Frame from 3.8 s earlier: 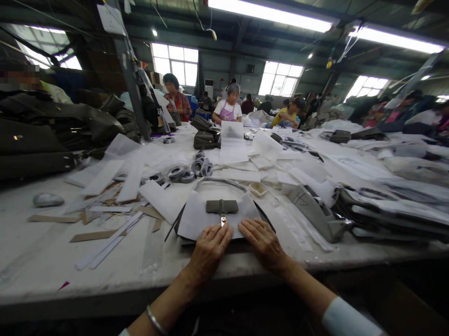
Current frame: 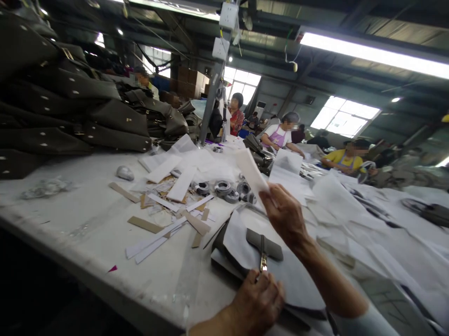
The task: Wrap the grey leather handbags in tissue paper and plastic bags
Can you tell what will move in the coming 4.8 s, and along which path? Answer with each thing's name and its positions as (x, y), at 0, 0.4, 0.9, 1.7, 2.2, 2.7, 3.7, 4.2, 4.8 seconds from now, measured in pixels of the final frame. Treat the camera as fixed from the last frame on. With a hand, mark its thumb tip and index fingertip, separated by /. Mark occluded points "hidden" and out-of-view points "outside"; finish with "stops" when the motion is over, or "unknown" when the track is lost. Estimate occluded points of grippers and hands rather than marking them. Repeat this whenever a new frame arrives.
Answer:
white foam padding strip: (254, 177) (262, 257) (269, 270) (262, 265) (264, 268) (265, 260) (263, 268) stops
left hand: (279, 296)/(283, 284) (280, 304)/(283, 291) (273, 303)/(282, 302) (266, 300)/(274, 284) (278, 310)/(282, 287) (276, 286)/(281, 277) (275, 297)/(285, 287) (275, 299)/(284, 291) (274, 298)/(289, 291)
right hand: (261, 195)/(255, 190) (279, 281)/(262, 256) (276, 291)/(260, 265) (274, 293)/(266, 274) (287, 306)/(279, 294) (299, 305)/(285, 281) (361, 331)/(354, 325) outside outside

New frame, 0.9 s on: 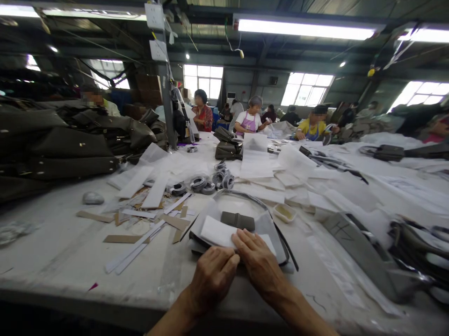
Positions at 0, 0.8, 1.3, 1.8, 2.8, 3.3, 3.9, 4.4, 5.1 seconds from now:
grey leather handbag with tissue under its flap: (236, 233) (236, 233) (236, 233) (236, 233) (236, 233) (236, 233) (236, 233) (236, 233) (226, 224)
white foam padding strip: (235, 238) (234, 237) (235, 239) (233, 232) (230, 239) (230, 239) (230, 239) (230, 239) (218, 225)
long clear tape strip: hidden hidden hidden hidden hidden (336, 263) (262, 291) (258, 232) (253, 226)
left hand: (235, 261)/(243, 258) (238, 263)/(245, 248) (250, 267)/(252, 249) (246, 249)/(251, 241) (241, 257)/(251, 247) (242, 259)/(251, 250) (244, 259)/(255, 249) (242, 257)/(254, 246) (229, 241)/(242, 230)
right hand: (247, 253)/(232, 238) (249, 256)/(240, 243) (256, 261)/(249, 255) (263, 256)/(251, 242) (308, 257)/(303, 255) (343, 282)/(342, 287) (278, 273)/(278, 278) (249, 210)/(250, 204) (278, 204)/(277, 207)

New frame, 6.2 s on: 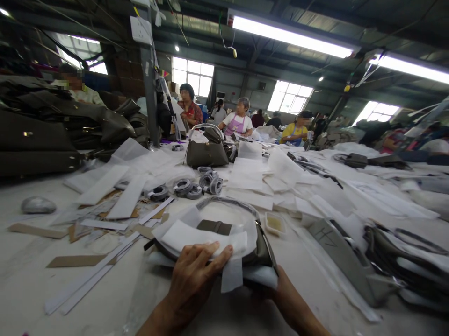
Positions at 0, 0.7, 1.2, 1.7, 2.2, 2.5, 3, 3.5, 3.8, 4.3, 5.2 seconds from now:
grey leather handbag with tissue under its flap: (213, 241) (222, 250) stops
white foam padding strip: (204, 242) (218, 257) stops
long clear tape strip: (234, 261) (260, 324) (253, 290) (251, 270) (252, 267) (254, 272) (251, 306) (249, 322) (251, 335) (252, 270) (250, 264)
left hand: (216, 263)/(231, 250) (233, 288)/(248, 274) (240, 295)/(249, 276) (247, 290)/(251, 280) (244, 289)/(252, 277) (245, 292)/(253, 284) (246, 293)/(254, 285) (248, 293)/(255, 284) (248, 291)/(255, 284) (247, 297)/(252, 287) (250, 302)/(260, 294)
right hand: (246, 276)/(247, 282) outside (253, 296)/(247, 297) (247, 248)/(242, 245) (247, 236)/(244, 236) (248, 244)/(242, 239) outside outside outside (251, 273)/(254, 281) (246, 262)/(248, 264)

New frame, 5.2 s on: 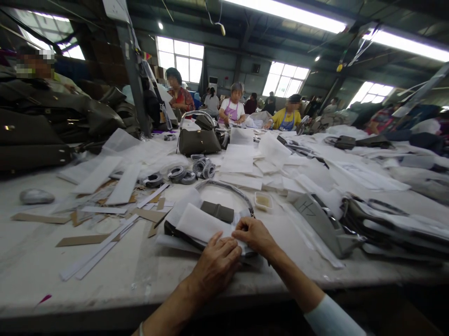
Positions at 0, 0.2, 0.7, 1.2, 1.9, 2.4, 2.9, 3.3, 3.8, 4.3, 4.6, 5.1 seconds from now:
short clear tape piece: hidden hidden hidden hidden (360, 242) (346, 243) (226, 228) (225, 230) (232, 229) (237, 229) (237, 229) hidden
left hand: (237, 260)/(245, 254) (238, 259)/(245, 252) (237, 256)/(245, 250) (236, 255)/(245, 249) (236, 255)/(245, 249) (236, 258)/(244, 252) (235, 259)/(244, 250) (236, 259)/(244, 250) (236, 257)/(244, 249) (236, 258)/(244, 250) (235, 257)/(244, 250) (230, 254)/(237, 243)
right hand: (235, 232)/(237, 234) (249, 222)/(249, 222) (350, 225)/(352, 233) (346, 222)/(348, 222) (358, 243)/(365, 245) (345, 247)/(351, 249) (240, 237)/(236, 235) (237, 238)/(233, 235) (237, 233)/(231, 226) (238, 210)/(229, 196) (236, 218)/(235, 200) (232, 233)/(225, 223)

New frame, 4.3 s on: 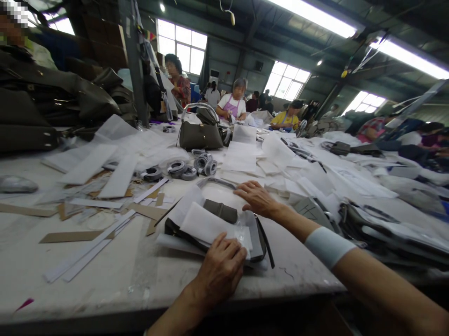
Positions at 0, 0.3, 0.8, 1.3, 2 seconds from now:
grey leather handbag with tissue under its flap: (217, 224) (217, 224) (216, 224) (217, 225) (230, 227)
white foam padding strip: (214, 229) (214, 229) (214, 229) (214, 231) (232, 236)
left hand: (240, 262)/(250, 253) (240, 260)/(250, 254) (234, 257)/(243, 246) (198, 243)/(202, 227) (202, 222)/(196, 226)
right hand: (241, 211)/(233, 195) (240, 218)/(238, 200) (235, 234)/(228, 223) (229, 238)/(221, 222) (212, 260)/(210, 229)

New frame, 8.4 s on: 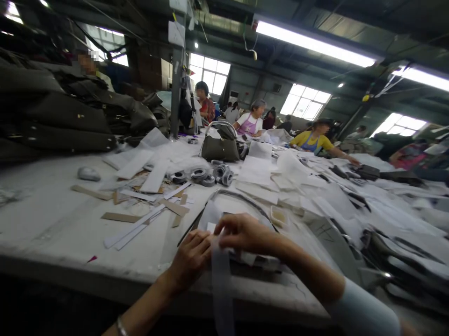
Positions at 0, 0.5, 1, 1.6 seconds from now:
long clear tape strip: (222, 280) (222, 218) (222, 223) (222, 223)
left hand: (212, 249)/(221, 244) (206, 243)/(216, 231) (211, 243)/(221, 238) (209, 244)/(219, 233)
right hand: (222, 247)/(217, 241) (225, 194)/(224, 193) (230, 186)/(231, 178) (218, 243)/(214, 244)

